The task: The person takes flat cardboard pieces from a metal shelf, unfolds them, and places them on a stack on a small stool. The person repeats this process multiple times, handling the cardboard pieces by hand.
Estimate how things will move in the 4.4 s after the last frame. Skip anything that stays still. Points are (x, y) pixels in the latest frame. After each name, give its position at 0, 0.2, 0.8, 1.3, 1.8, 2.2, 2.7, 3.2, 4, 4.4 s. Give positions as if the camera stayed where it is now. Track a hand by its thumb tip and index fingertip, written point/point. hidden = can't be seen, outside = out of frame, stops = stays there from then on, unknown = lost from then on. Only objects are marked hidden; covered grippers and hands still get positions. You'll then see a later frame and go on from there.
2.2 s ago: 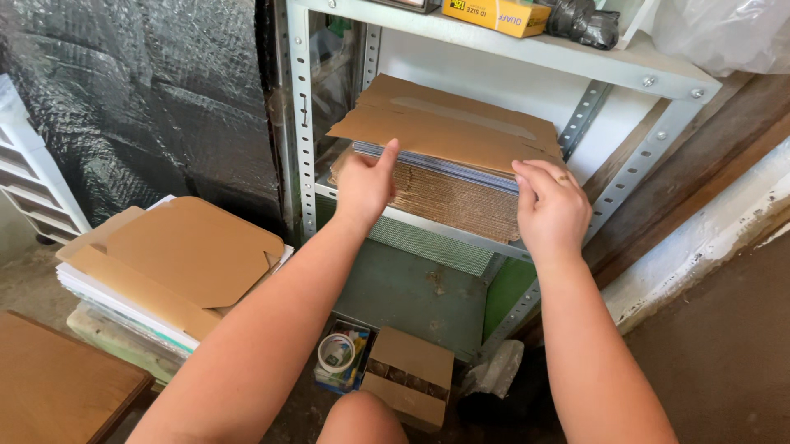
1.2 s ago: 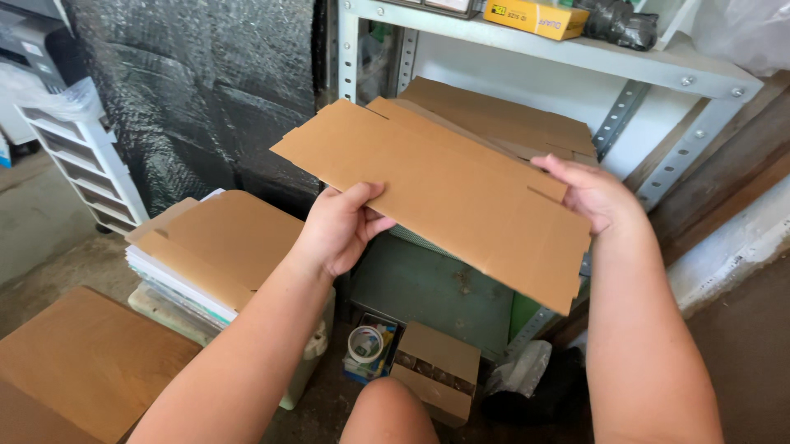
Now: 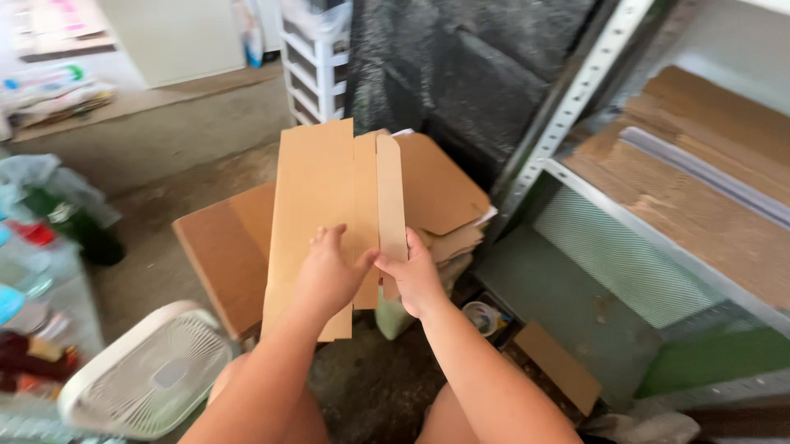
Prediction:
brown flat cardboard box blank: (333, 216) (283, 220) (266, 231) (269, 234) (289, 234) (294, 238) (307, 241) (298, 235) (330, 222) (330, 222)
left hand: (380, 259)/(343, 236) (355, 266)/(316, 241) (209, 259)/(199, 224) (190, 276)/(162, 254) (235, 297)/(191, 281) (271, 289)/(244, 264) (270, 293)/(246, 269) (268, 290)/(248, 261) (642, 186)/(652, 149) (683, 181)/(709, 133)
right hand: (370, 264)/(386, 236) (332, 268)/(338, 233) (346, 250)/(351, 213) (381, 221)/(378, 204) (378, 238)/(382, 223) (382, 240)/(388, 220) (386, 241)/(389, 222) (461, 208)/(459, 193) (755, 174)/(758, 161) (764, 165)/(756, 161)

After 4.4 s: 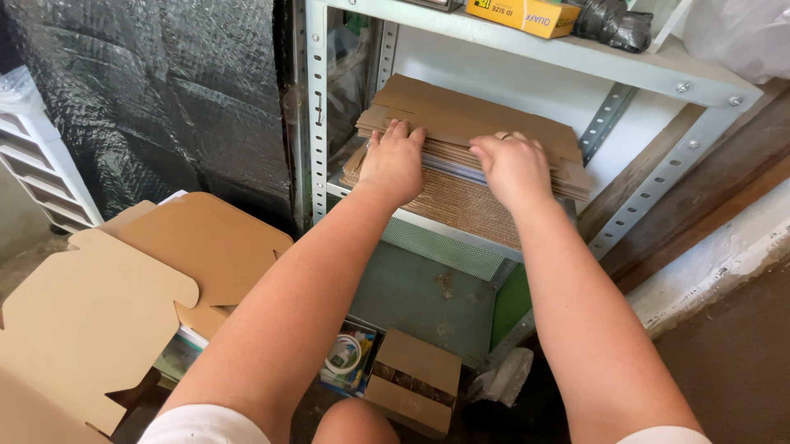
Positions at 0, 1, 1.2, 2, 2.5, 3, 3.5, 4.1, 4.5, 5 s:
brown flat cardboard box blank: (475, 126) (478, 155) (484, 160) (405, 171) (178, 258) outside outside outside outside outside
left hand: (425, 178)/(428, 133) (452, 209)/(438, 208) (456, 201)/(444, 195) (416, 240)/(405, 192) (148, 270)/(144, 275) outside outside outside outside outside
right hand: (469, 151)/(465, 147) (506, 191)/(501, 189) (510, 190)/(514, 189) (445, 230)/(443, 224) (258, 276)/(253, 255) (120, 267)/(132, 248) (121, 276)/(101, 261) (141, 295)/(129, 267) (139, 305)/(141, 277) (137, 306)/(140, 276)

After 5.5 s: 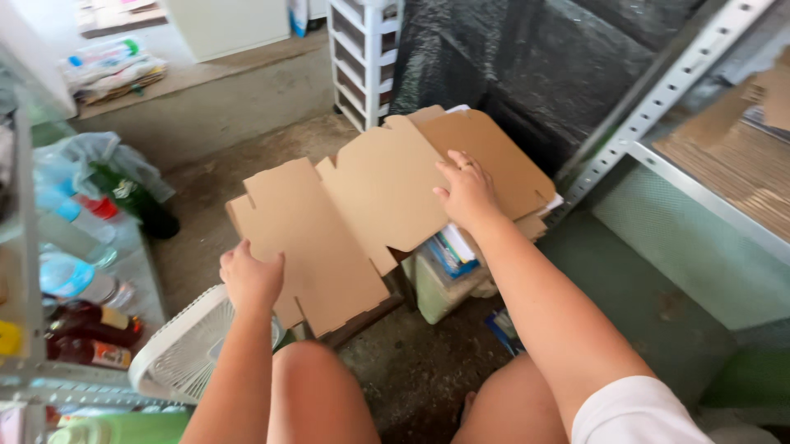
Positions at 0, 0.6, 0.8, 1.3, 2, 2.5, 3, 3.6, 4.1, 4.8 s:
brown flat cardboard box blank: (348, 222) (417, 221) (417, 221) (417, 221) (417, 221) (417, 221) (417, 221) (417, 221) (417, 221) hidden
brown flat cardboard box blank: (775, 92) (775, 92) (775, 92) outside outside (767, 218) (531, 228) (355, 183) (310, 193) (341, 223)
left hand: (285, 259)/(249, 247) (608, 174)/(619, 148) (760, 171)/outside outside outside (626, 105)/(654, 120) (493, 156)/(511, 156) (370, 194)/(375, 181) (265, 222)/(258, 210) (269, 252)/(238, 240)
right hand: (438, 195)/(438, 167) outside outside outside outside outside (601, 254)/(616, 201) (359, 344)/(360, 226) (373, 195)/(398, 193) (429, 205)/(452, 172)

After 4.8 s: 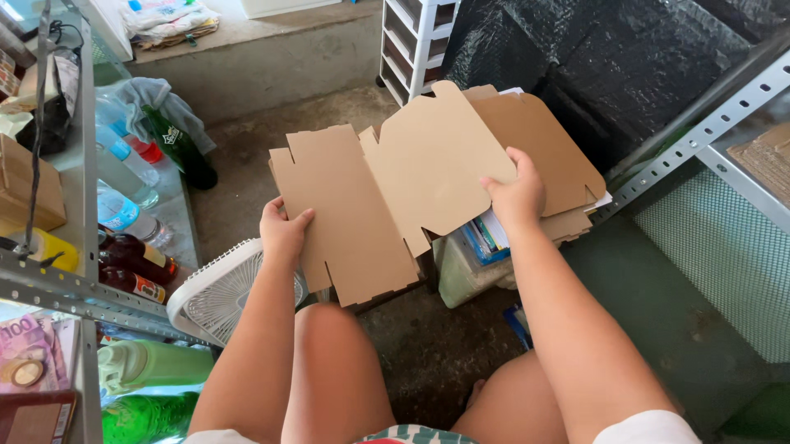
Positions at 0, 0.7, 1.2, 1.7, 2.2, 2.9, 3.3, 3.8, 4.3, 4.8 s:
brown flat cardboard box blank: (389, 191) (389, 190) (388, 191) (391, 193) (391, 193) (402, 194) (407, 191) (402, 188) (402, 185) (394, 182)
left hand: (315, 211)/(286, 196) (316, 210)/(282, 197) (315, 216)/(279, 204) (314, 217)/(277, 206) (315, 206)/(311, 200) (374, 233)/(353, 205) (373, 231)/(351, 201) (371, 232)/(355, 221) (377, 241)/(356, 221) (379, 237)/(360, 220)
right hand: (479, 184)/(508, 153) (476, 183)/(499, 155) (478, 190)/(498, 169) (478, 192)/(497, 170) (475, 193)/(496, 171) (476, 194)/(495, 175) (471, 191)/(491, 172) (474, 192)/(494, 174) (482, 196)/(501, 174) (570, 242)/(575, 227)

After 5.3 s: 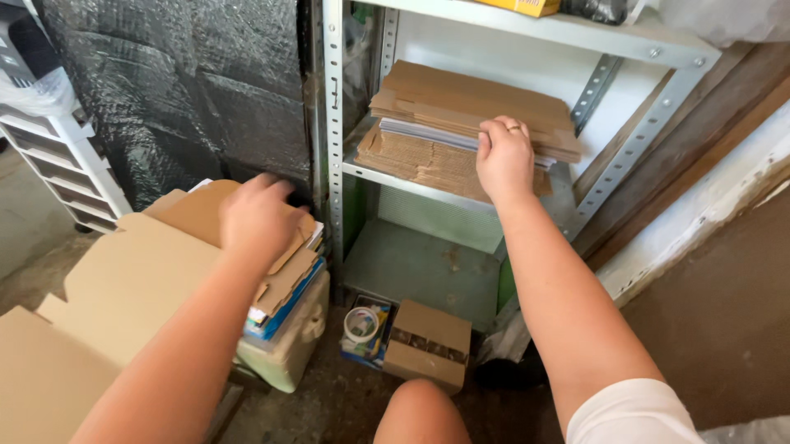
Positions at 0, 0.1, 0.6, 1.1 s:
left hand: (300, 223)/(284, 207) (360, 182)/(349, 166) (426, 136)/(426, 121) (434, 127)/(438, 128)
right hand: (478, 135)/(477, 129) (479, 132)/(483, 121) (470, 133)/(467, 123) (475, 161)/(475, 160)

